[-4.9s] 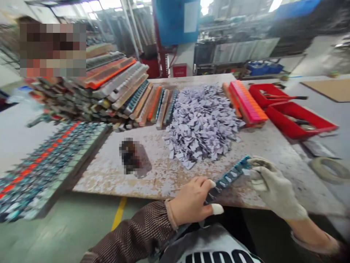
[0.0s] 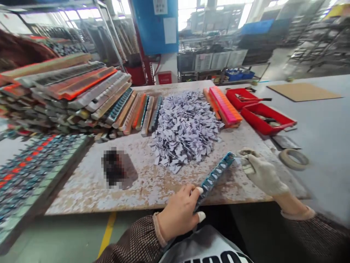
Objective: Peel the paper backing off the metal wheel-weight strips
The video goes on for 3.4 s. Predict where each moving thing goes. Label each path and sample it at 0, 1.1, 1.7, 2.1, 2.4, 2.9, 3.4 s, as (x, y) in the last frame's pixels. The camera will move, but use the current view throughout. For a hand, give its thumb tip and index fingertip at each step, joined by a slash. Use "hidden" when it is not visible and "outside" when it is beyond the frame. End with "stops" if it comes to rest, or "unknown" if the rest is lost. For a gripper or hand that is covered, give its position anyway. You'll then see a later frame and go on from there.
blue slotted strip with white paper pieces: (198, 197) (202, 194) (202, 194) (202, 198) (202, 196) (201, 197) (193, 205)
left hand: (200, 216)/(202, 193) (193, 214)/(202, 197) (193, 214)/(203, 196) (196, 211)/(203, 197) (198, 212)/(202, 198) (201, 214)/(203, 197) (174, 162)/(177, 162)
right hand: (243, 160)/(238, 158) (230, 158)/(225, 158) (228, 161)/(223, 159) (230, 159)/(224, 156) (231, 162)/(228, 161) (230, 162)/(231, 165) (244, 160)/(238, 155)

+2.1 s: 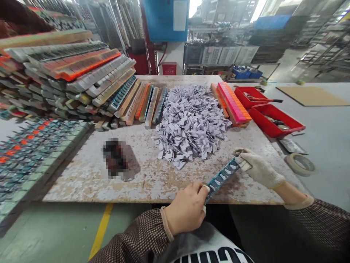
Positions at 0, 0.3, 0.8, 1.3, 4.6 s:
blue slotted strip with white paper pieces: (206, 196) (205, 194) (205, 194) (196, 202) (200, 200)
left hand: (201, 209)/(208, 195) (203, 210)/(207, 196) (206, 212)/(209, 195) (179, 158)/(181, 157) unknown
right hand: (237, 159)/(231, 155) (237, 162)/(234, 161) (237, 161)/(237, 164) (253, 161)/(246, 156) (241, 155)/(237, 155)

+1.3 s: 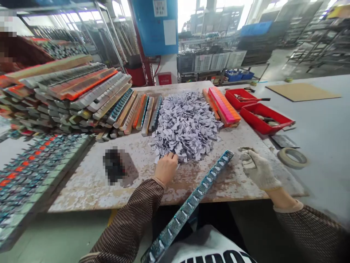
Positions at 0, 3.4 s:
right hand: (242, 158)/(236, 154) (233, 154)/(229, 155)

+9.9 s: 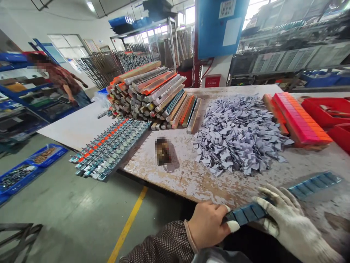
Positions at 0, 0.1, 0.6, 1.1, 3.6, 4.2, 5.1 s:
blue slotted strip: (282, 199) (280, 196) (276, 194) (280, 188) (270, 187) (272, 182) (272, 180)
left hand: (239, 228)/(227, 215) (235, 224)/(224, 214) (199, 164)/(198, 157) (201, 166)/(205, 163) (228, 215)/(227, 201) (231, 212)/(231, 201) (213, 170)/(214, 168)
right hand: (260, 210)/(254, 199) (258, 209)/(253, 198) (251, 213)/(246, 196) (248, 206)/(241, 196) (271, 208)/(258, 197) (244, 196)/(243, 197) (249, 198)/(252, 202)

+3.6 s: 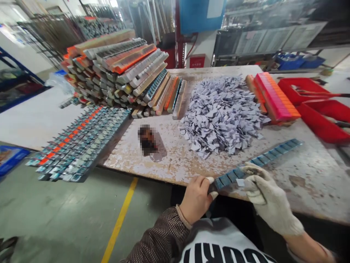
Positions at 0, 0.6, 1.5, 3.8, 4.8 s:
left hand: (215, 195)/(213, 182) (217, 191)/(217, 182) (199, 155)/(200, 153) (237, 210)/(226, 210) (210, 165)/(205, 160)
right hand: (252, 183)/(241, 175) (229, 176)/(228, 177) (233, 177)/(236, 180) (244, 191)/(235, 180) (225, 181)/(228, 184)

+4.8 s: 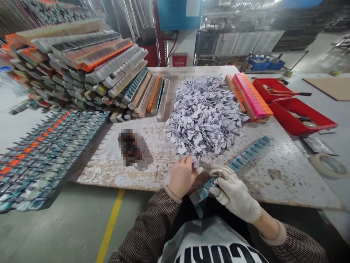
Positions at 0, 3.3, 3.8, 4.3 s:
left hand: (198, 170)/(193, 165) (249, 222)/(225, 217) (212, 199)/(208, 184) (213, 200)/(211, 190)

